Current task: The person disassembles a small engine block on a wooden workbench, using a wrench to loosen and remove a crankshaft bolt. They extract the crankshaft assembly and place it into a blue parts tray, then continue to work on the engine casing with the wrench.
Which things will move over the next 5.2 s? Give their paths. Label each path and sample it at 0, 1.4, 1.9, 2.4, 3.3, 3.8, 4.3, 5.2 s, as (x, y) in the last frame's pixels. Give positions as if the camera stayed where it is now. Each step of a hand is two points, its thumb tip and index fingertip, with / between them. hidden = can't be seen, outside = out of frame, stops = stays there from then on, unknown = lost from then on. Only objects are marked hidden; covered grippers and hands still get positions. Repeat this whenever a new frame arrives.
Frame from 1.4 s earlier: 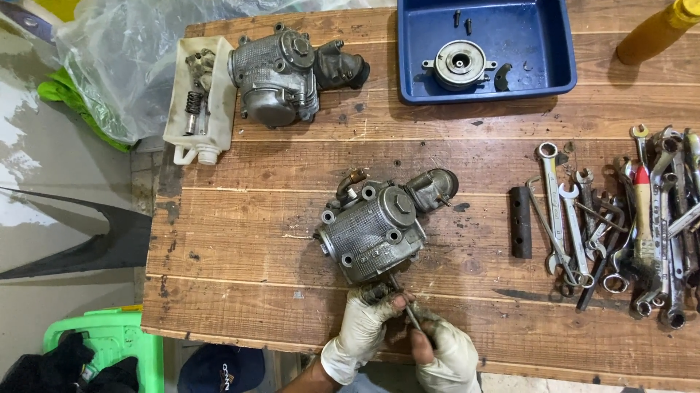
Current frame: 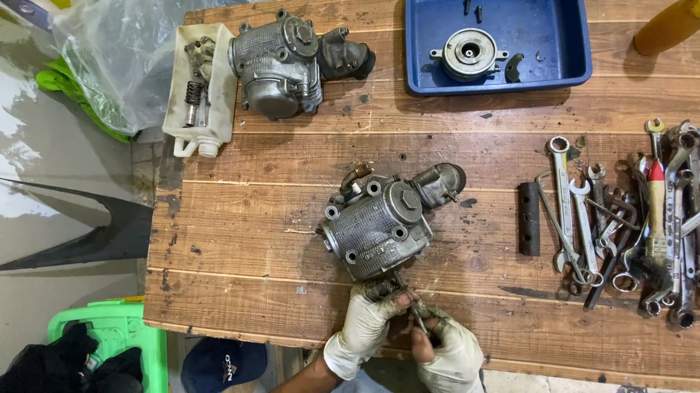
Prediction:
long thin metal rod tool: (413, 308) (415, 309) (413, 309) (414, 310) (412, 307) (405, 296) (400, 289) (398, 282)
left hand: (410, 297)/(409, 289) (411, 296)/(411, 292) (409, 297)/(407, 288) (410, 300)/(409, 292) (409, 300)/(407, 293) (395, 281)/(402, 265) (377, 307)/(352, 282) (369, 252)/(392, 230)
right hand: (422, 329)/(425, 323) (415, 331)/(425, 325) (414, 332)/(426, 319) (417, 330)/(427, 320) (426, 330)/(424, 320) (422, 322)/(432, 343) (419, 322)/(406, 283) (411, 305)/(402, 292)

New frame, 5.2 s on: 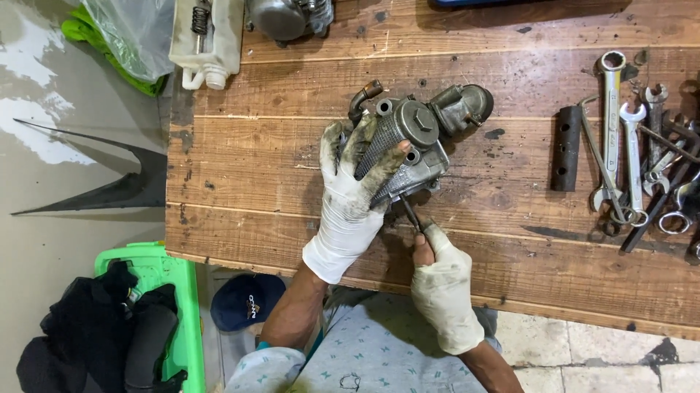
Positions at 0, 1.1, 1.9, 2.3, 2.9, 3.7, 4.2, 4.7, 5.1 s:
grey metal engine cylinder head: (394, 151) (411, 154) stops
long thin metal rod tool: (411, 215) (468, 259) (467, 271) (485, 261) (518, 177) (500, 151) (499, 159) stops
short steel shaft with lobes and bearing: hidden (434, 209) (429, 220) (428, 213) (442, 96) (431, 70) (435, 74) stops
left hand: (379, 180)/(403, 147) (362, 215)/(324, 198) (423, 231)/(422, 206) (440, 233)/(444, 208) (466, 120)/(456, 106) (451, 89)/(453, 61) (457, 84)/(452, 72) (450, 84)/(452, 68) (457, 85)/(459, 67)
right hand: (423, 237)/(415, 226) (486, 286)/(476, 264) (485, 297)/(475, 276) (505, 288)/(497, 262) (592, 218)/(558, 249) (549, 190)/(524, 212) (546, 195)/(514, 210) (543, 192)/(532, 210) (573, 199)/(521, 183)

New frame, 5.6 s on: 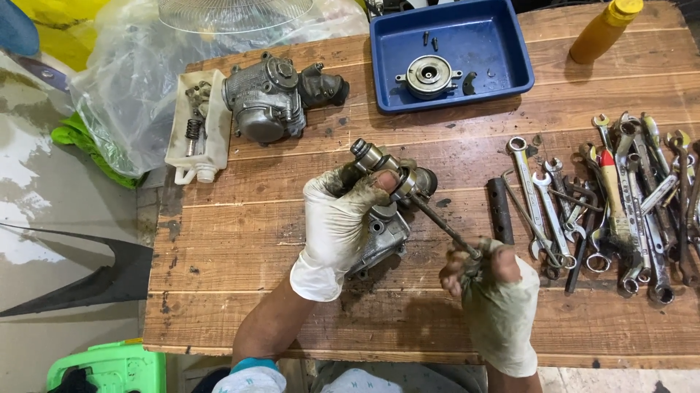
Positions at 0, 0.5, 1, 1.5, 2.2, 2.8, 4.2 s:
right hand: (512, 251)/(463, 241) (488, 249)/(450, 250) (498, 244)/(456, 234) (493, 245)/(451, 257) (470, 253)/(460, 240) (483, 245)/(447, 259) (467, 258)/(470, 250)

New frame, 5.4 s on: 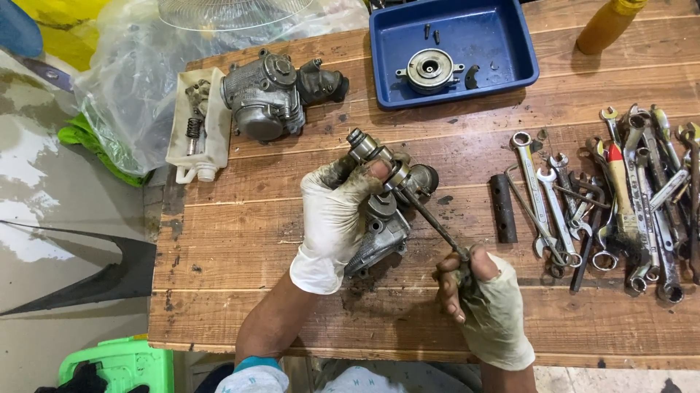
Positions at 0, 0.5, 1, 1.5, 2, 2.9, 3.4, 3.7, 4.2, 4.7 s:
long thin metal rod tool: (436, 224) (438, 224) (436, 222) (438, 223) (442, 215) (434, 254) (432, 255) (436, 255) (438, 256) (448, 257)
short steel shaft with lobes and bearing: (377, 158) (379, 160) (376, 158) (378, 160) (375, 153) (498, 57) (509, 59) (510, 62) (508, 70) (508, 70)
left hand: (389, 167)/(389, 155) (391, 167)/(393, 157) (389, 166)/(388, 154) (390, 166)/(385, 159) (380, 161)/(377, 144) (506, 66)/(483, 47) (518, 60)/(494, 44) (500, 51)/(491, 41) (446, 122)/(451, 97) (358, 285)/(364, 209)
right hand: (480, 248)/(446, 267) (486, 249)/(443, 258) (491, 253)/(456, 245) (470, 253)/(460, 242) (470, 253)/(473, 245) (465, 280)/(462, 277) (463, 281)/(460, 279) (465, 279)/(460, 279) (472, 281)/(465, 272) (487, 281)/(481, 274)

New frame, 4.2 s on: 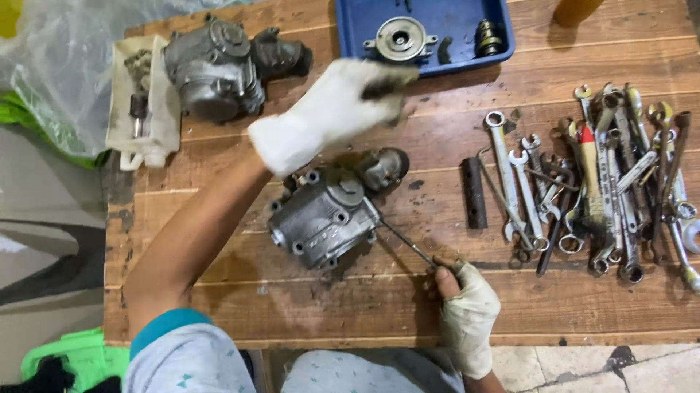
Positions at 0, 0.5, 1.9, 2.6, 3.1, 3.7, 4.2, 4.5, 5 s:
grey metal engine cylinder head: (328, 216) (329, 210) (321, 193) (322, 198) (326, 203) (325, 210) stops
long thin metal rod tool: (409, 243) (419, 244) (374, 234) (379, 244) (374, 254) (376, 262) (390, 269) (389, 268) (382, 276)
left hand: (415, 102)/(421, 73) (322, 279)/(326, 199) (309, 228)/(295, 171) (317, 244)/(300, 190) (325, 255)/(307, 200) (365, 304)/(369, 280) (379, 260)/(368, 237) (376, 262)/(387, 249) (372, 265)/(385, 256)
right hand: (442, 268)/(436, 259) (456, 269)/(451, 261) (417, 266)/(413, 256) (410, 268)/(409, 257) (394, 285)/(395, 286) (397, 295)/(398, 287) (402, 291)/(420, 269) (409, 289)/(416, 284) (398, 296)/(404, 294)

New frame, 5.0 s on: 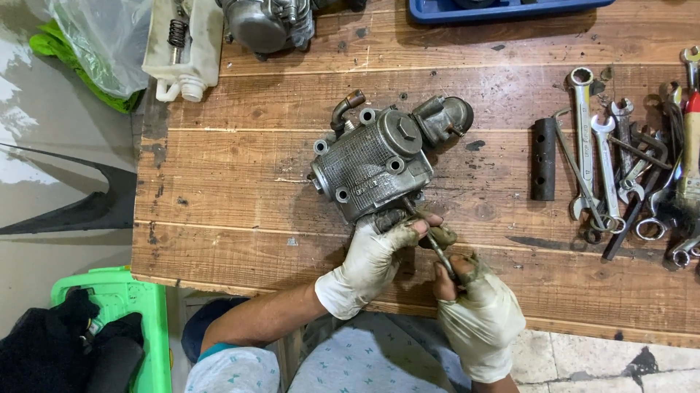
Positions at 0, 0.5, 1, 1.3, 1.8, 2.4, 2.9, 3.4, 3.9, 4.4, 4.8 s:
left hand: (423, 226)/(436, 220) (422, 224)/(424, 212) (422, 229)/(434, 219) (424, 230)/(431, 222) (419, 234)/(431, 226) (418, 234)/(425, 225) (423, 233)/(434, 225) (425, 233)/(427, 220) (423, 233)/(429, 224) (428, 237)/(439, 230) (428, 237)/(434, 227)
right hand: (447, 264)/(455, 262) (438, 269)/(454, 256) (451, 275)/(451, 264) (441, 274)/(452, 263) (447, 272)/(456, 265) (448, 274)/(451, 262) (454, 272)/(463, 260) (466, 265)/(460, 267) (451, 269)/(453, 265) (460, 273)/(452, 286) (454, 267)/(450, 261)

